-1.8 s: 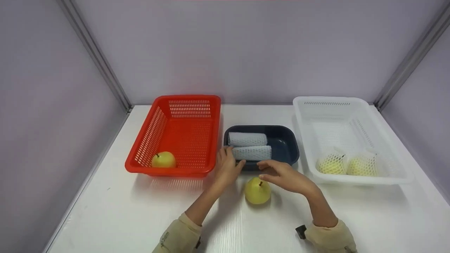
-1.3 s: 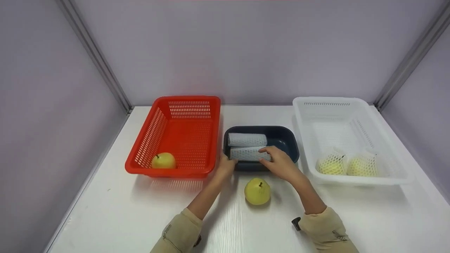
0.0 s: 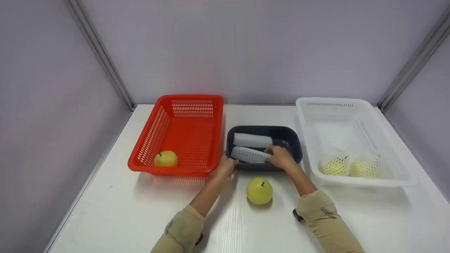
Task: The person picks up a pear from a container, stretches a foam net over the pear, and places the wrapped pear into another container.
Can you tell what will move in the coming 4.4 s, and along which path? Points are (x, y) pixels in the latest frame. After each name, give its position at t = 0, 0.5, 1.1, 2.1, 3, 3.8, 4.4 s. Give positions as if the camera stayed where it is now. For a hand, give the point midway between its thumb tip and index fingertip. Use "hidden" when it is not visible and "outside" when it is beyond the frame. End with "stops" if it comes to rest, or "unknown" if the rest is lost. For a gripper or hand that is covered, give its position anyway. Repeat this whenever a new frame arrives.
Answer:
white foam net sleeve: (251, 155) (255, 151) (258, 144) (260, 145) (260, 146) (273, 162) (277, 168)
left hand: (234, 155) (235, 155) (235, 156) (238, 158) (245, 158) (262, 162) (258, 164)
right hand: (264, 156) (269, 153) (271, 149) (272, 153) (268, 154) stops

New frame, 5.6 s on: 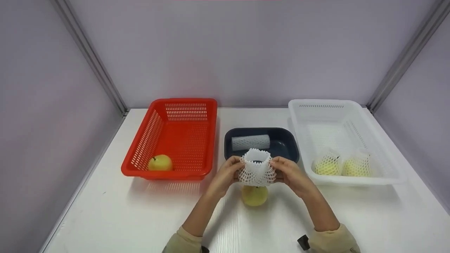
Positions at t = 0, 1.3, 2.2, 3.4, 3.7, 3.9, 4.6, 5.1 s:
white foam net sleeve: (257, 169) (253, 183) (256, 185) stops
left hand: (244, 163) (241, 182) (252, 187) (254, 201) (256, 197) (257, 192) (256, 185) (256, 188)
right hand: (269, 165) (264, 181) (259, 186) (262, 194) (262, 192) (260, 190) (260, 174) (259, 185)

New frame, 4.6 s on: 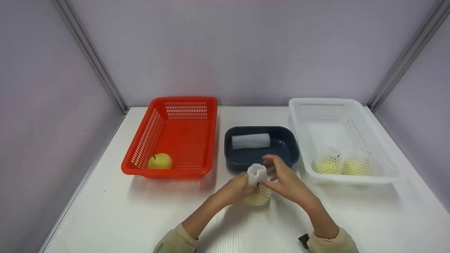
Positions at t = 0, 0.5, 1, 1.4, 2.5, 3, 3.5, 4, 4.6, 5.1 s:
left hand: (256, 183) (256, 187) (255, 188) (256, 188) (260, 185) (259, 186) (261, 184) (262, 184) (262, 184) (258, 193)
right hand: (260, 173) (259, 183) stops

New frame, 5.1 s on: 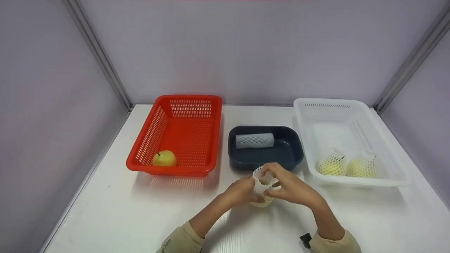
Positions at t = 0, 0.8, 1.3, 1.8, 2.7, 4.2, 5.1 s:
yellow pear: (262, 195) (263, 192) (262, 194) (260, 194) (259, 190) (266, 146) (267, 147)
white foam net sleeve: (262, 186) (264, 188) (262, 191) (261, 191) (259, 189) (267, 144) (267, 146)
left hand: (261, 192) (259, 192) (258, 192) (253, 190) (252, 190) (257, 148) (261, 151)
right hand: (262, 183) (267, 197) (266, 194) (265, 189) (261, 187) (281, 145) (282, 146)

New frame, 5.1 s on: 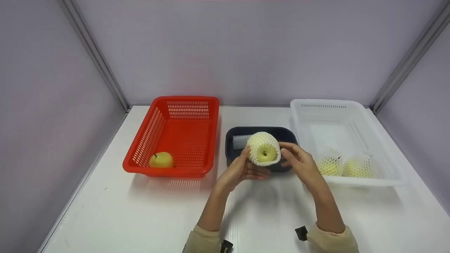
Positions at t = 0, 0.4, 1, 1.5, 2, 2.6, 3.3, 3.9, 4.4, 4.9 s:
yellow pear: (263, 148) (264, 150) (265, 151) (267, 151) (270, 156) (274, 149) (291, 147) (319, 140) (329, 140) (346, 124)
white foam net sleeve: (263, 147) (264, 149) (266, 150) (268, 150) (270, 154) (275, 147) (293, 146) (324, 139) (334, 139) (353, 122)
left hand: (257, 152) (259, 154) (260, 155) (261, 154) (267, 159) (271, 153) (283, 153) (305, 161) (311, 166) (313, 166)
right hand: (279, 147) (280, 147) (282, 148) (285, 148) (283, 147) (285, 148) (292, 147) (320, 141) (332, 139) (349, 120)

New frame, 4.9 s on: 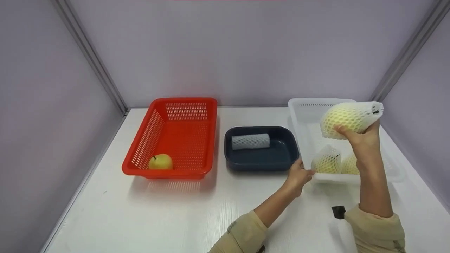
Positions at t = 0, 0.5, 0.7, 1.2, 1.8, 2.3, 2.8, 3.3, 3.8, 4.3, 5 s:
yellow pear: (344, 121) (336, 110) (328, 118) (318, 134) (315, 145) stops
white foam net sleeve: (350, 119) (340, 107) (330, 115) (319, 132) (317, 143) stops
left hand: (312, 164) (312, 164) (311, 164) (312, 165) (313, 165) (312, 165) (312, 165) (312, 165) (312, 165) (309, 163) (257, 148)
right hand: (347, 117) (339, 104) (332, 110) (319, 128) (321, 138) (318, 142) (314, 139) (317, 130) (317, 121) (307, 133) (289, 142)

